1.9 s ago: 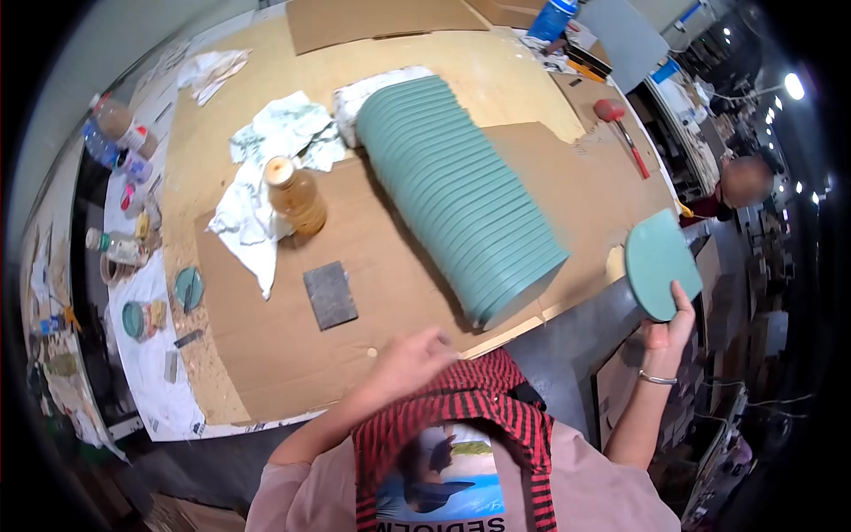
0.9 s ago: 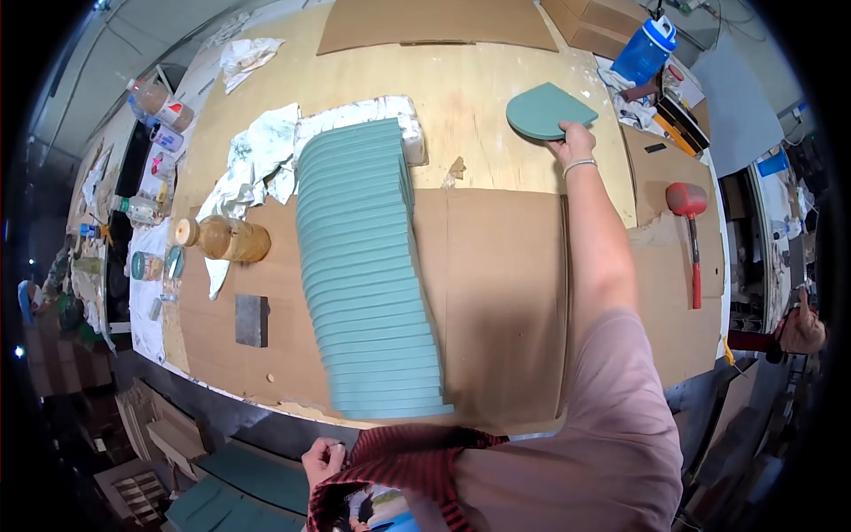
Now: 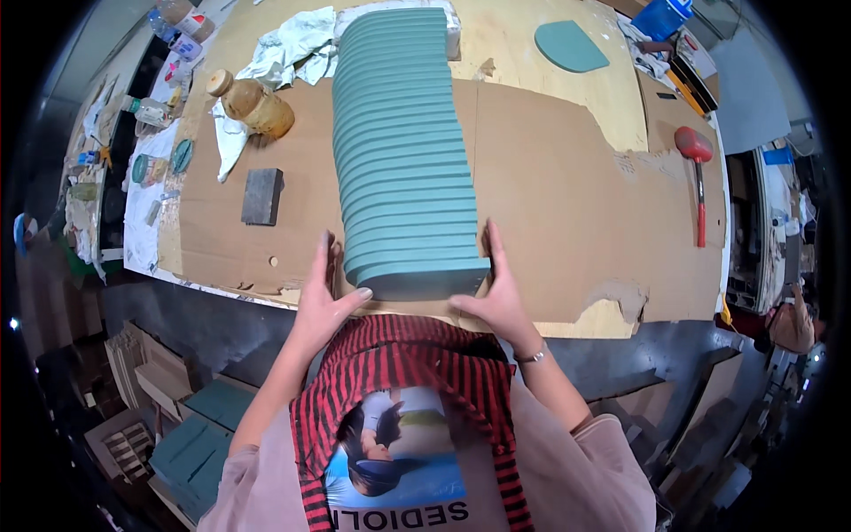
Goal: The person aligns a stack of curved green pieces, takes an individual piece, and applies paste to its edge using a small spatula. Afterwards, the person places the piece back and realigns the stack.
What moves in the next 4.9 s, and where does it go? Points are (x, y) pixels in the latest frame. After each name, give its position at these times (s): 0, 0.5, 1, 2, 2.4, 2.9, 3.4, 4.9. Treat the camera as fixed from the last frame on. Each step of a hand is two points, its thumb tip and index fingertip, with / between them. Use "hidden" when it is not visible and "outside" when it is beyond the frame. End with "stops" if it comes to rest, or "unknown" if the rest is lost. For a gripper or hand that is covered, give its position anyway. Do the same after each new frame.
left hand: (365, 291)/(330, 233) (388, 296)/(350, 231) (403, 287)/(395, 212) (393, 319)/(399, 260) (422, 289)/(408, 211) (407, 261)/(392, 191) (411, 297)/(389, 222) (409, 226)/(402, 182)
right hand: (450, 299)/(492, 223) (430, 284)/(476, 221) (429, 287)/(477, 216) (433, 308)/(478, 234) (438, 301)/(481, 226) unknown

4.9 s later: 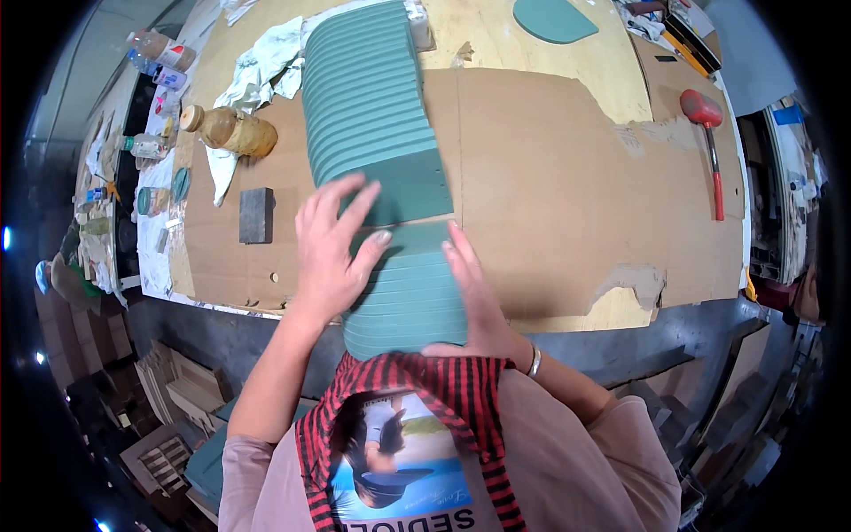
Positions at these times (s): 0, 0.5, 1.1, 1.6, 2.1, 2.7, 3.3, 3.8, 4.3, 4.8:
stack of curved green panels: (380, 160) (380, 156) (381, 147) (381, 151) (379, 153) (382, 167) (380, 178) stops
left hand: (386, 234)/(373, 189) (382, 220)/(369, 172) (390, 215)/(377, 155) (379, 238)/(365, 207) (370, 247)/(358, 202) (343, 237)/(340, 204) (358, 273)/(359, 259) (361, 270)/(358, 236) (365, 265)/(357, 239) (375, 275)/(362, 249)
right hand: (421, 348)/(448, 244) (421, 334)/(455, 231) (425, 312)/(463, 218) (427, 294)/(463, 207) (432, 285)/(461, 205) (437, 285)/(464, 211) (437, 289)/(468, 215) stops

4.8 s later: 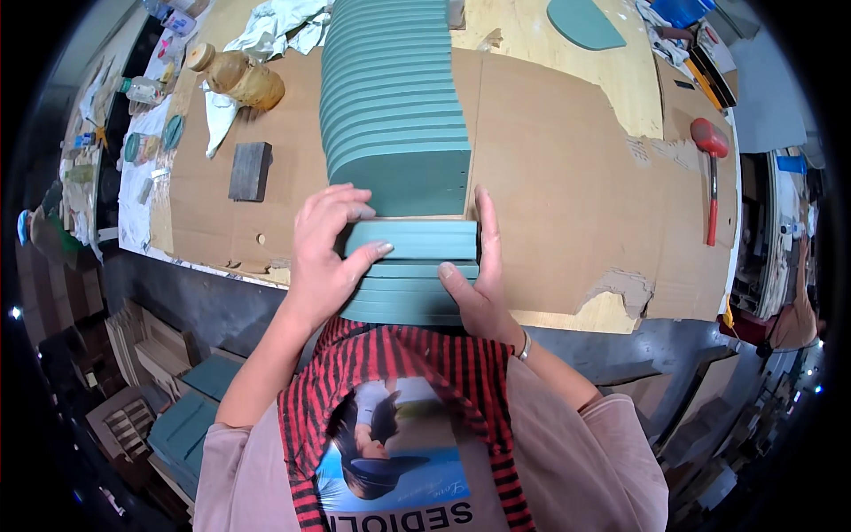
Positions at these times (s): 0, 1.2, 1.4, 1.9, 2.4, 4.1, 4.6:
stack of curved green panels: (398, 144) (393, 156) (393, 160) (393, 162) (393, 174) (391, 123) (400, 115)
left hand: (376, 246)/(366, 217) (378, 271)/(373, 244) (366, 248)/(358, 224) (377, 287)/(370, 267) (364, 287)/(353, 268) (392, 199)/(372, 137) (398, 185)/(377, 124)
right hand: (444, 266)/(483, 197) (440, 274)/(494, 201) (442, 276)/(496, 205) (453, 283)/(501, 219) (450, 297)/(492, 230) (437, 235)/(475, 178) (438, 239)/(475, 175)

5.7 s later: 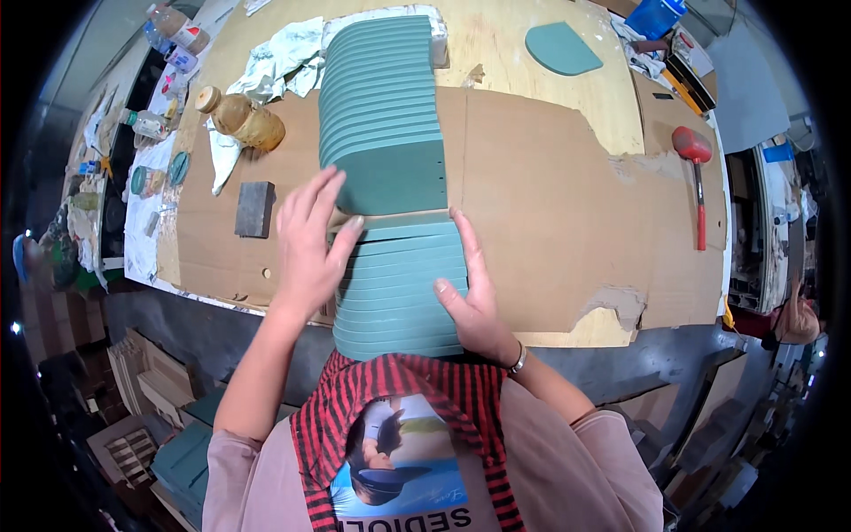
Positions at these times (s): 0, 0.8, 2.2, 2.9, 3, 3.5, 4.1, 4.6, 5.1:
stack of curved green panels: (388, 173) (388, 173) (272, 55) stops
curved green panel: hidden (395, 185) (301, 237) (341, 312) (346, 316) (254, 260) (246, 198) (252, 174) (266, 148)
left hand: (363, 227)/(344, 180) (360, 197)/(351, 165) (244, 233)/(257, 228) (227, 251)/(222, 236) (303, 274)/(295, 271) (214, 247)/(226, 265) (187, 210)/(194, 213) (184, 180)/(183, 178) (172, 184)/(171, 184)
right hand: (441, 283)/(460, 216) (441, 282)/(457, 217) (368, 227)/(352, 197) (326, 226)/(350, 230) (315, 215)/(343, 227) (267, 245)/(274, 234) (244, 244)/(266, 206) (239, 199)/(276, 162) (253, 162)/(289, 140)

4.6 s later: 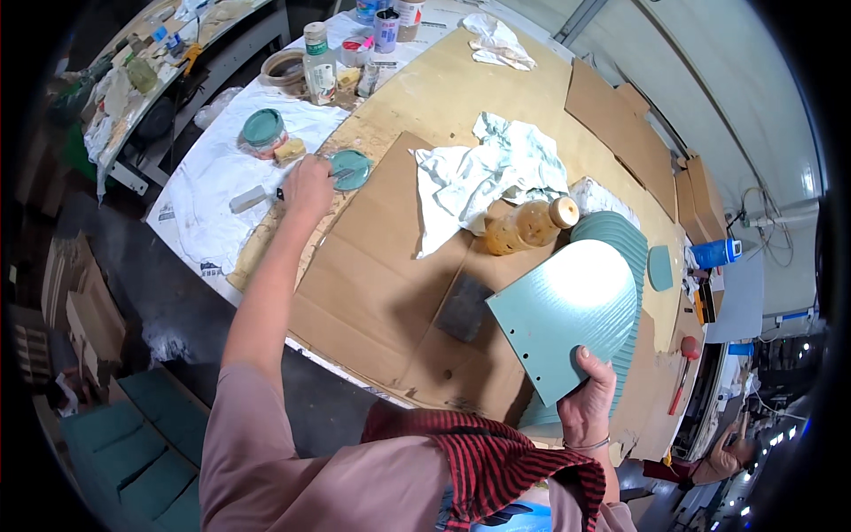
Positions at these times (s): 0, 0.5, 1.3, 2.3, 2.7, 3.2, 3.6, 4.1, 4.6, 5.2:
curved green panel: (565, 317) (580, 302) (598, 311) (617, 345) (618, 348) (620, 352) stops
small metal spatula with green paste: (339, 174) (325, 169) (493, 334) (538, 389) (540, 393) (544, 395) (547, 395) (530, 388) (530, 383) (537, 394)
left hand: (331, 180)/(328, 175) (315, 173)/(311, 171) (444, 326)/(457, 312) (498, 394)/(516, 374) (501, 395)/(519, 377) (497, 396)/(523, 384) (503, 401)/(526, 387) (483, 389)/(496, 381) (483, 385)/(492, 375) (491, 394)/(500, 384)
right hand: (582, 349)/(586, 321) (602, 327)/(593, 306) (619, 340)/(614, 314) (637, 379)/(633, 351) unknown

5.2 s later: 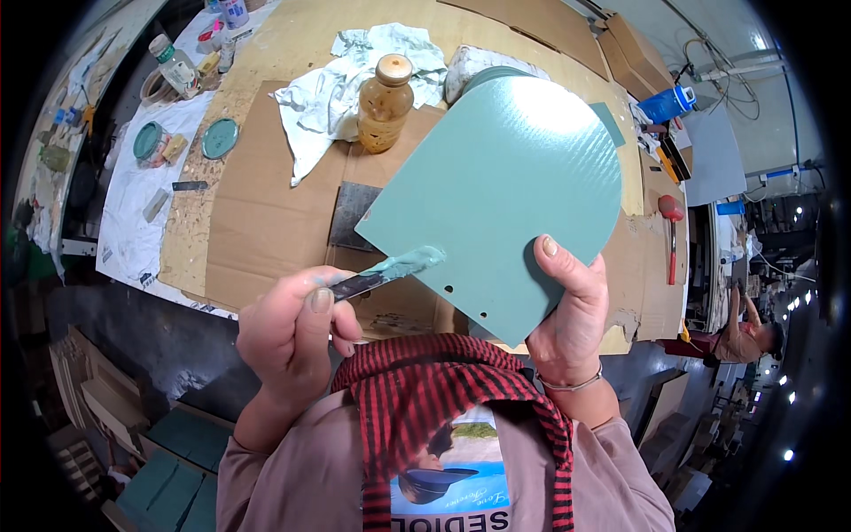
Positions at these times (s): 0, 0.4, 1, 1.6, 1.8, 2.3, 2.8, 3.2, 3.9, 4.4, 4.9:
curved green panel: (501, 201) (499, 204) (496, 207) (498, 209) (498, 209) (497, 210) (493, 213) (493, 215) (492, 217) (489, 216) (495, 220)
small metal spatula with green paste: (382, 273) (376, 267) (382, 290) (392, 300) (393, 297) (384, 297) (381, 297) (365, 290) (376, 281) (361, 278) (312, 260)
left hand: (315, 286)/(337, 272) (314, 282)/(336, 271) (329, 305)/(347, 283) (342, 313)/(363, 296) (343, 311)/(363, 293) (340, 318)/(359, 294) (334, 316)/(353, 292) (310, 301)/(333, 288) (315, 296)/(337, 282) (302, 292)/(321, 276) (254, 274)/(275, 259)
right hand: (551, 238)/(540, 203) (550, 240)/(538, 201) (547, 240)/(534, 200) (549, 245)/(536, 204) (550, 245)/(537, 204) (547, 247)/(535, 206) (540, 247)/(531, 210) (542, 249)/(533, 211) (541, 251)/(528, 209) (537, 249)/(526, 205) (545, 255)/(534, 211)

